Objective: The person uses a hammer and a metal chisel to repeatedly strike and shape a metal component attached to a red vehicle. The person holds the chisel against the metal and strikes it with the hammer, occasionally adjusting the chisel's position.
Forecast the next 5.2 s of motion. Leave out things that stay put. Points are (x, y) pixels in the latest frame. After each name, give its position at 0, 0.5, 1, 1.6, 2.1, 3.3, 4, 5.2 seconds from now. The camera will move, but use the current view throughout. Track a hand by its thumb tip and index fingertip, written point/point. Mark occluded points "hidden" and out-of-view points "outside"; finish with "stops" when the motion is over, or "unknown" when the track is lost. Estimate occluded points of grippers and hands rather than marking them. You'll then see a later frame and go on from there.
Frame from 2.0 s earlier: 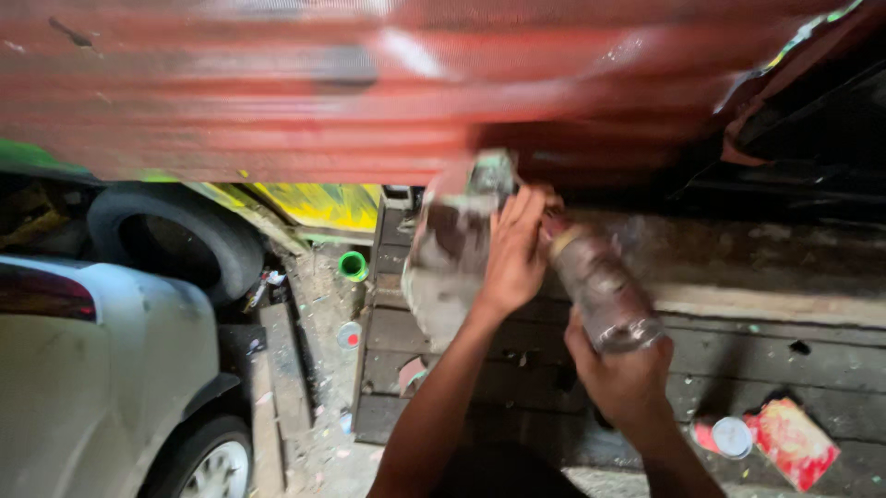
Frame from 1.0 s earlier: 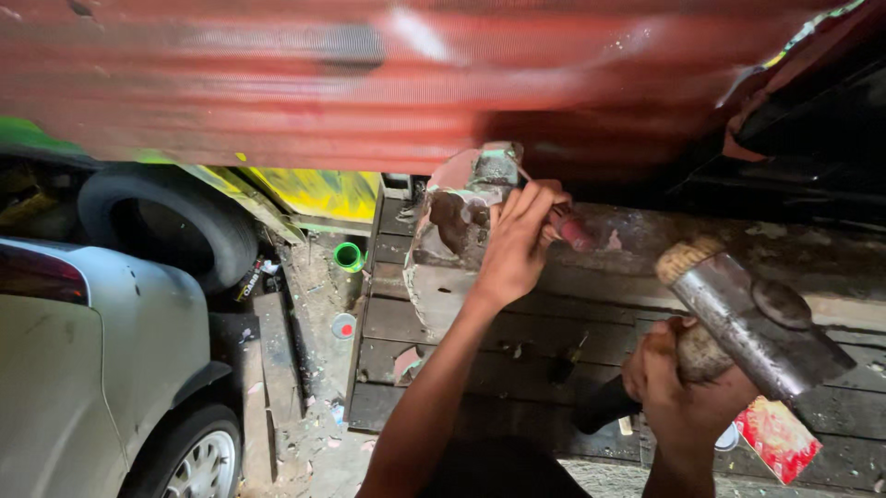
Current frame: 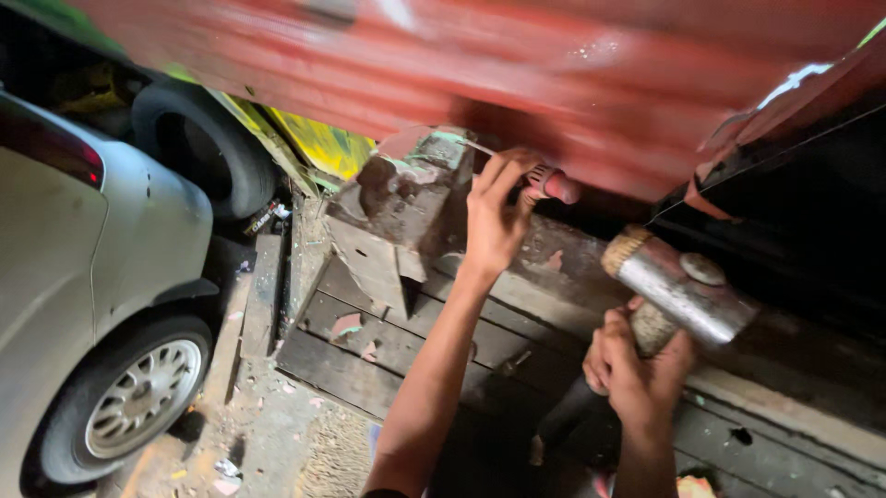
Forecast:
steel-headed hammer with black grip: (662, 313) (663, 262) (663, 241) (715, 238) (757, 259) (744, 261) (693, 236) (684, 254)
red-handled screwdriver (chisel): (523, 172) (533, 161) (545, 164) (553, 168) (556, 179) (557, 175) (524, 187) (538, 183)
left hand: (540, 187)/(535, 161) (555, 175)/(546, 148) (555, 177)/(557, 150) (562, 181)/(569, 154) (568, 193)/(576, 166) (564, 188)/(572, 159) (520, 200)/(517, 173) (542, 200)/(555, 171)
right hand: (613, 314)/(629, 303) (617, 275)/(633, 260) (619, 253)/(633, 239) (669, 253)/(685, 237) (703, 269)/(726, 257) (689, 273)/(703, 261) (649, 252)/(666, 242) (638, 273)/(652, 256)

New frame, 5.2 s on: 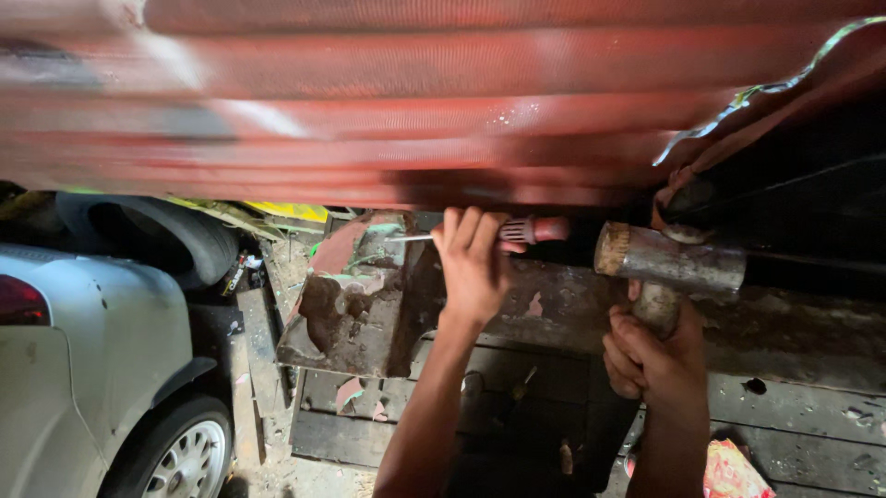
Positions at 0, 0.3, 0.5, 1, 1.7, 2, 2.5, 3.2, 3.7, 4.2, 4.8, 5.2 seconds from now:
steel-headed hammer with black grip: (662, 289) (671, 294) (670, 298) (679, 310) (801, 309) (771, 280) (689, 261) (720, 287) (816, 296) (882, 312) (692, 280) (695, 286)
red-handled screwdriver (chisel): (491, 232) (502, 231) (501, 228) (504, 249) (506, 228) (506, 219) (488, 227) (506, 238) (507, 226) (501, 223) (504, 237) (504, 220)
left hand: (500, 248)/(505, 219) (515, 248)/(522, 219) (510, 249)/(518, 218) (527, 264)/(523, 243) (516, 245)/(522, 221) (515, 237)/(523, 219) (502, 242)/(505, 221) (522, 255)/(523, 235) (515, 239)/(519, 221) (513, 239)/(516, 221) (520, 257)/(519, 237) (514, 237)/(516, 221)
right hand: (618, 317)/(628, 295) (626, 320)/(638, 298) (624, 323)/(635, 301) (630, 334)/(633, 313) (698, 317)/(714, 291) (707, 301)/(723, 280) (642, 291)/(652, 269) (666, 308)/(683, 285) (672, 322)/(662, 324) (756, 316)/(774, 313) (639, 301)/(657, 281) (643, 316)/(656, 300)

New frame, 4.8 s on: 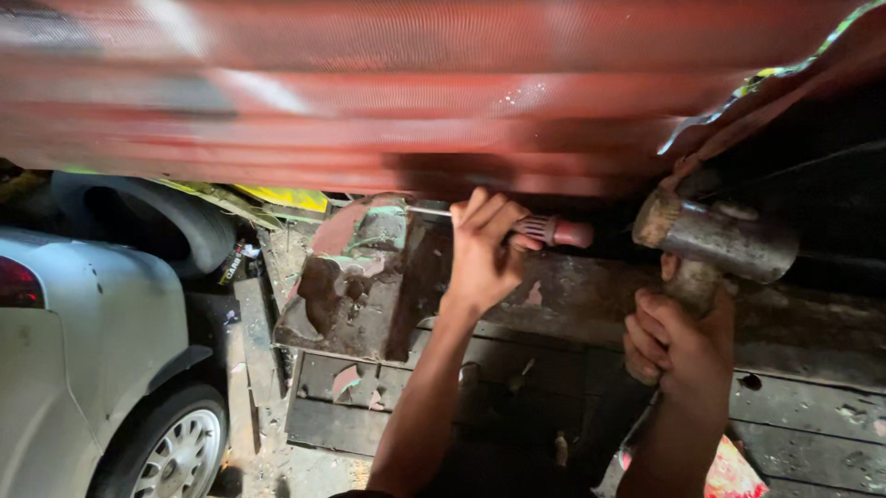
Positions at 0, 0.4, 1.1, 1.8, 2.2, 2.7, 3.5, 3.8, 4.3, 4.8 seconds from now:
steel-headed hammer with black grip: (699, 270) (701, 277) (692, 262) (663, 311) (662, 406) (646, 360) (663, 418) (587, 345) (570, 349) (689, 385)
red-handled screwdriver (chisel): (508, 224) (509, 207) (491, 210) (490, 254) (483, 262) (468, 268) (470, 273) (469, 258) (476, 256) (477, 254)
left hand: (523, 245)/(523, 224) (517, 225)/(521, 208) (500, 233)/(505, 210) (520, 274)/(498, 252) (507, 282)/(483, 261) (495, 290)/(467, 264) (479, 300)/(464, 272) (479, 279)/(468, 252) (498, 272)/(478, 246) (499, 271)/(482, 254)
right hand: (644, 291)/(663, 271) (647, 306)/(661, 291) (639, 286)/(655, 268) (612, 339)/(624, 315) (588, 400)/(618, 354) (585, 355)/(610, 339) (582, 400)/(597, 382) (548, 358)/(560, 350) (557, 366)/(568, 358) (619, 378)/(653, 364)

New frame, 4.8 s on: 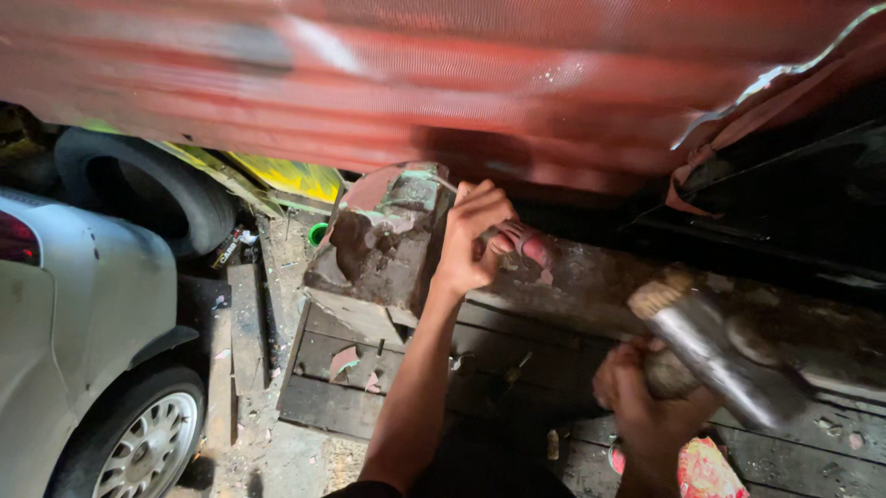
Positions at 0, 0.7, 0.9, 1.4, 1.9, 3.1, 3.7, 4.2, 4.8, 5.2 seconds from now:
steel-headed hammer with black grip: (694, 362) (753, 352) (809, 387) (759, 380) (814, 421) (712, 355) (656, 338) (647, 282) (789, 355) (628, 280)
red-handled screwdriver (chisel): (501, 227) (513, 220) (506, 218) (504, 228) (505, 203) (496, 217) (502, 195) (501, 170) (507, 195) (506, 187)
left hand: (522, 243)/(505, 228) (534, 243)/(521, 225) (520, 239)/(510, 219) (526, 250)/(504, 230) (516, 217)/(502, 206) (523, 235)/(500, 220) (514, 200)/(503, 197) (514, 167)/(498, 170) (516, 207)/(505, 197) (528, 190)/(511, 184)
right hand: (626, 357)/(660, 342) (672, 344)/(736, 318) (713, 374)/(730, 377) (673, 376)/(721, 348) (697, 391)/(750, 358) (629, 357)/(672, 326) (594, 339)/(620, 320) (597, 303)/(621, 269) (684, 352)/(728, 337) (585, 304)/(606, 284)

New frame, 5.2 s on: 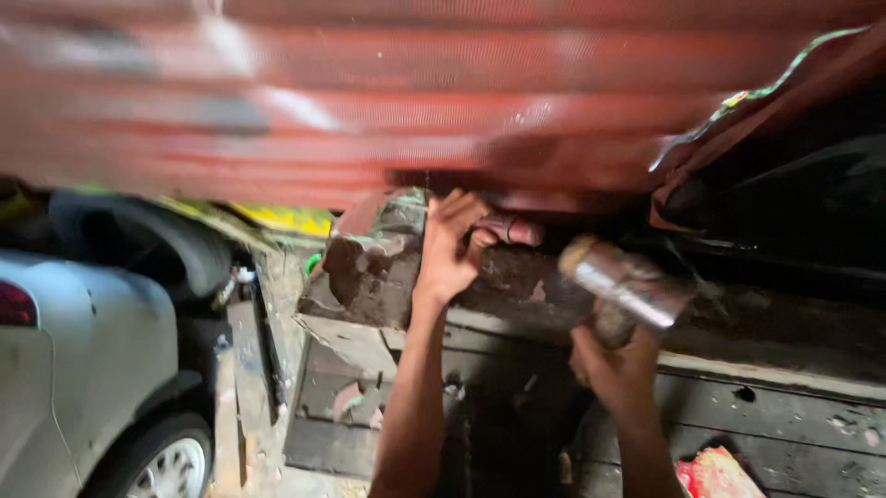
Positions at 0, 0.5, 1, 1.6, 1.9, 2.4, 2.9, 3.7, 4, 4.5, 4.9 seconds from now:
steel-headed hammer with black grip: (619, 302) (637, 321) (632, 323) (594, 289) (676, 312) (670, 328) (663, 307) (681, 285) (827, 377) (581, 271) (805, 285)
red-handled screwdriver (chisel): (485, 223) (490, 257) (493, 246) (471, 239) (487, 242) (490, 245) (481, 239) (473, 212) (481, 233) (464, 222) (499, 222)
left hand: (507, 225)/(489, 219) (504, 276)/(496, 258) (511, 259)/(493, 248) (497, 236)/(480, 228) (510, 253)/(489, 245) (508, 257)/(488, 251) (490, 254)/(487, 241) (479, 229)/(478, 216) (488, 249)/(493, 229) (483, 219)/(472, 223) (500, 241)/(506, 226)
right hand: (578, 329)/(597, 307) (591, 335)/(610, 322) (586, 345)/(603, 326) (572, 313)/(584, 294) (621, 328)/(646, 306) (608, 346)/(628, 329) (603, 314)/(626, 298) (623, 316)/(641, 298) (852, 343)/(824, 383) (558, 302)/(564, 298) (738, 308)/(750, 313)

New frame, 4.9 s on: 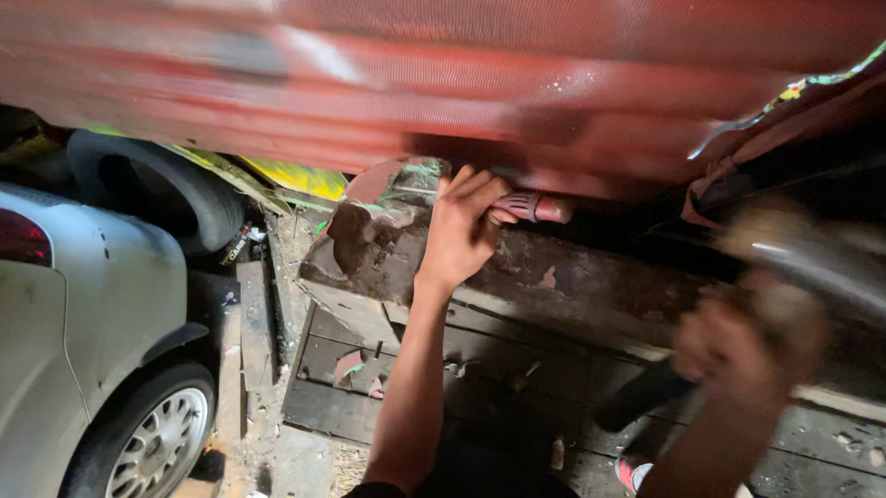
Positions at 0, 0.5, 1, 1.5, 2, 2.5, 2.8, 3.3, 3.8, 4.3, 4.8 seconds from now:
steel-headed hammer with black grip: (795, 293) (604, 267) (793, 372) (794, 393) (741, 279) (682, 268) (678, 274) (719, 311) (663, 334) (625, 342) (626, 344)
red-handled screwdriver (chisel): (497, 201) (471, 198) (473, 215) (471, 215) (474, 202) (481, 207) (467, 202) (479, 221) (475, 245) (447, 274) (405, 290)
pink chip of body filler: (372, 181) (372, 181) (372, 181) (372, 181) (372, 181) (372, 181) (344, 173) (344, 166) (343, 175) (287, 196) hidden
left hand: (496, 221)/(503, 205) (477, 210)/(475, 202) (471, 236)/(483, 219) (471, 238)/(481, 213) (469, 227)/(482, 201) (486, 226)/(496, 204) (481, 215)/(485, 198) (477, 243)/(500, 203) (471, 258)/(497, 234) (441, 287)/(468, 266) (413, 308)/(424, 283)
right hand: (726, 309)/(736, 315) (569, 295)/(582, 282) (722, 335)/(753, 325) (826, 349)/(814, 382) (684, 297)/(685, 297) (634, 299)/(637, 317) (617, 292)/(635, 276) (657, 327)/(675, 312) (612, 348)/(627, 331) (575, 353)/(587, 340) (581, 363)/(594, 351)

